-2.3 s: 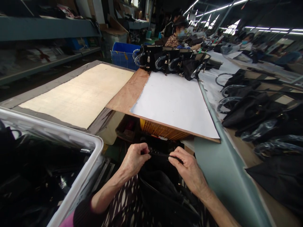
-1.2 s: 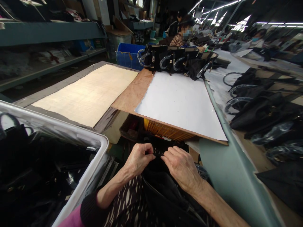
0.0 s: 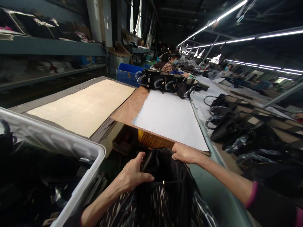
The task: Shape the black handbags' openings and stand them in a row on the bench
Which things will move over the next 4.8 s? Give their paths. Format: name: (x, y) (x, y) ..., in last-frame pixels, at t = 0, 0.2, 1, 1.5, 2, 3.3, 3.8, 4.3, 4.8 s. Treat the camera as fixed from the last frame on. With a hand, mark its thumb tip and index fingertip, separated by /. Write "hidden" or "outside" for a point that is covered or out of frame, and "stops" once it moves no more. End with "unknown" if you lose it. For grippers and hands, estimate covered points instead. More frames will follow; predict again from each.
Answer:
black handbag with plastic-wrapped handles: (163, 186) (153, 190) (147, 191) (147, 189) (146, 189) (137, 188) (136, 190) (142, 185) (143, 187)
left hand: (150, 178)/(148, 156) (132, 178)/(145, 166) (154, 167)/(161, 155) (153, 159)/(158, 160) (154, 157)/(157, 158) (137, 163)/(139, 163) (141, 164)/(141, 163) (129, 171)/(133, 163) (126, 168)/(129, 164)
right hand: (176, 158)/(179, 160) (179, 164)/(183, 167) (167, 166)/(172, 166) (163, 164)/(171, 166) (158, 163)/(167, 168) (147, 158)/(145, 159) (142, 159)/(142, 162) (156, 156)/(154, 160) (157, 159)/(154, 163)

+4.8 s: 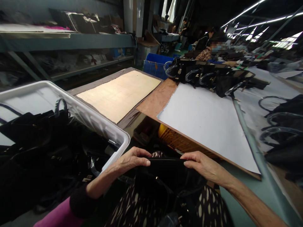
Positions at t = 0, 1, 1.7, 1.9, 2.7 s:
left hand: (150, 164)/(153, 160) (161, 159)/(161, 161) (174, 164)/(172, 168) (174, 165)/(171, 169) (149, 159)/(151, 163)
right hand: (186, 165)/(181, 167) (188, 167)/(183, 170) (186, 167)/(175, 163) (182, 167)/(179, 170) (182, 164)/(188, 173)

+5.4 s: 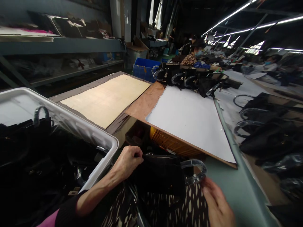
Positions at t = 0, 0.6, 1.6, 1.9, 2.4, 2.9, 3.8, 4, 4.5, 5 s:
black handbag with plastic-wrapped handles: (156, 180) (159, 182) (156, 183) (156, 185) (153, 180) (156, 179) (156, 174) (157, 175) (158, 172) (156, 168)
left hand: (141, 159)/(141, 162) (143, 161)/(143, 164) (145, 162)/(148, 163) (146, 172)/(145, 155) (137, 158)/(147, 149) (140, 159)/(148, 155) (144, 157)/(151, 154) (146, 157)/(152, 156) (147, 152)/(148, 154) (144, 150)/(144, 152)
right hand: (202, 187)/(203, 179) (174, 163)/(170, 162) (160, 159)/(159, 165) (158, 158)/(158, 164) (165, 156)/(165, 161) (169, 156)/(170, 163) (167, 154)/(169, 159) (167, 154)/(169, 159) (164, 155)/(167, 158) (159, 148)/(161, 152)

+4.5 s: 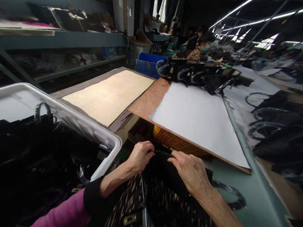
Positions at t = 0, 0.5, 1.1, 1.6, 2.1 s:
black handbag with plastic-wrapped handles: (165, 177) (162, 172) (161, 172) (161, 171) (168, 177)
left hand: (152, 153)/(153, 156) (149, 152)/(149, 154) (150, 151)/(150, 149) (150, 151)/(152, 146) (149, 145)/(149, 145)
right hand: (172, 158)/(174, 161) (166, 150)/(167, 154) (162, 150)/(165, 154) (157, 149)/(157, 152) (159, 148)/(162, 153)

